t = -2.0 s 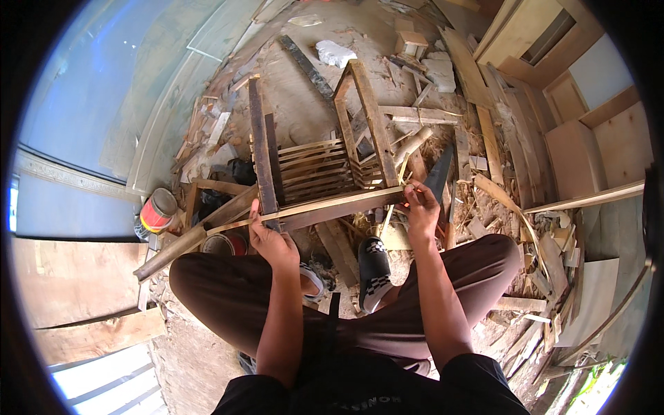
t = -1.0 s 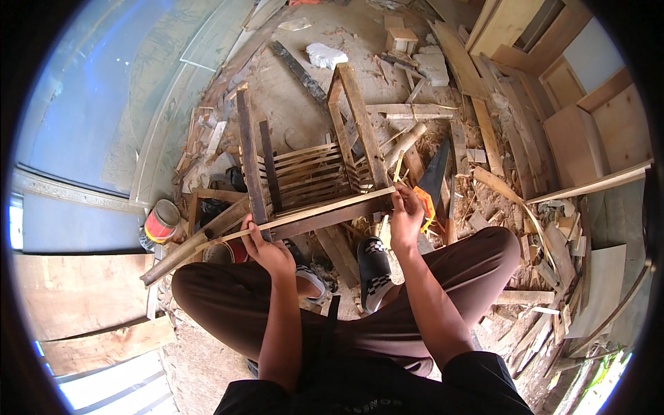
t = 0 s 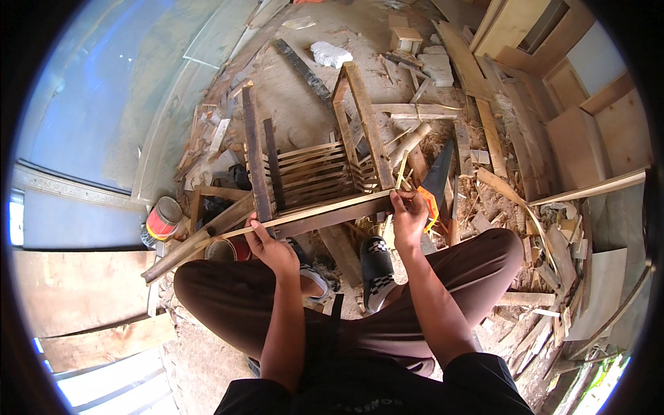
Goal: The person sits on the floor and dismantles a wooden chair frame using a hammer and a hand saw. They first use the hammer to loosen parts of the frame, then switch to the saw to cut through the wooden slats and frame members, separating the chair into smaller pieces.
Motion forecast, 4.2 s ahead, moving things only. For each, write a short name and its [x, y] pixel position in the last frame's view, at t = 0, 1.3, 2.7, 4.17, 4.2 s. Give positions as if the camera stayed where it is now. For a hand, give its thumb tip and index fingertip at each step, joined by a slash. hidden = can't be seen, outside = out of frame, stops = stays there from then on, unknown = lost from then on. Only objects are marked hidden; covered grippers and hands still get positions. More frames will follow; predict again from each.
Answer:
thin pale wooden strip: [301, 215] [295, 217] [293, 218] [286, 227] [287, 227]
left hand: [250, 222]/[257, 213] [272, 227]/[265, 215] [268, 225]/[265, 218] [272, 228]/[271, 224] [273, 230]/[272, 226]
right hand: [395, 193]/[396, 196] [405, 195]/[408, 197] [405, 195]/[407, 197] [360, 233]/[366, 213] [360, 235]/[366, 215]

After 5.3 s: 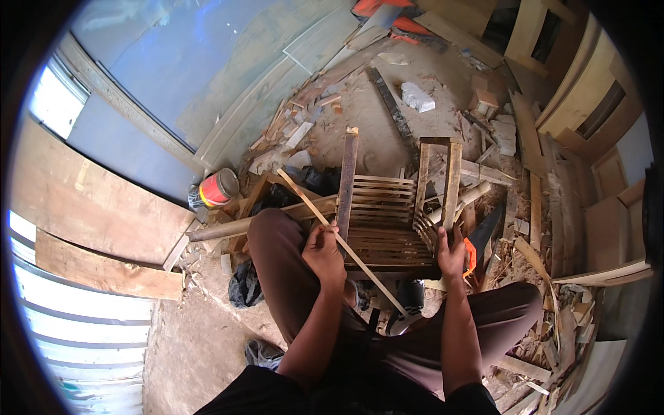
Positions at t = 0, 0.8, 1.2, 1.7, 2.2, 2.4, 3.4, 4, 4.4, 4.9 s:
slatted wooden chair frame: [396, 216] [419, 199] [426, 189] [425, 189] [425, 189] [420, 195] stops
thin pale wooden strip: [341, 242] [367, 170] [355, 192] [362, 192] [382, 205] [379, 209] [367, 209] [374, 210] [377, 210] [379, 212]
hand saw with orange handle: [479, 240] [479, 240] [479, 240] [479, 240] [479, 240] [477, 236] [528, 258] [449, 246] [411, 250] [408, 268]
left hand: [329, 226]/[331, 224] [385, 168]/[388, 163] [378, 195]/[379, 192] [384, 194]/[388, 194] [404, 211]/[405, 210] [398, 214]/[401, 214] [390, 210]/[395, 207] [397, 215]/[396, 210] stops
right hand: [443, 228]/[446, 228] [449, 229]/[451, 228] [449, 221]/[453, 224] [453, 223]/[453, 226] [458, 220]/[454, 224] [479, 248]/[470, 246] [520, 276]/[515, 282] [421, 305]/[423, 311] [391, 308]/[394, 319] [388, 323]/[392, 333]

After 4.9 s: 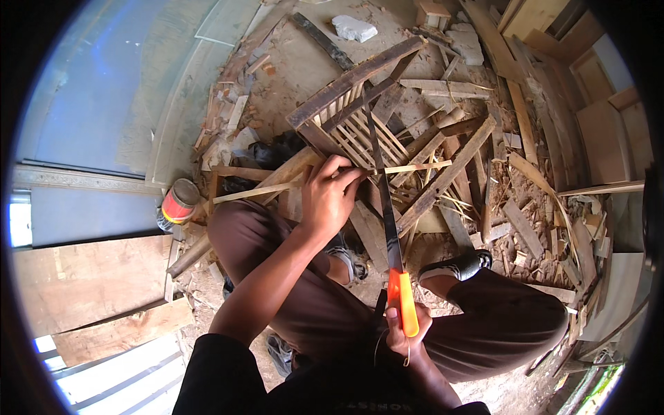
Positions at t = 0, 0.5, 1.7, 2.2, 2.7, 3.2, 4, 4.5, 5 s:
hand saw with orange handle: [391, 234] [392, 236] [387, 237] [386, 228] [389, 249] [389, 255] [390, 264] [391, 243] [387, 220]
right hand: [384, 308]/[392, 314] [386, 309]/[393, 314] [382, 309]/[389, 316] [380, 302]/[387, 312] [387, 317]/[390, 327] [389, 322]/[388, 330] [390, 329]/[390, 324] [393, 317]/[391, 316] [387, 295]/[386, 301]

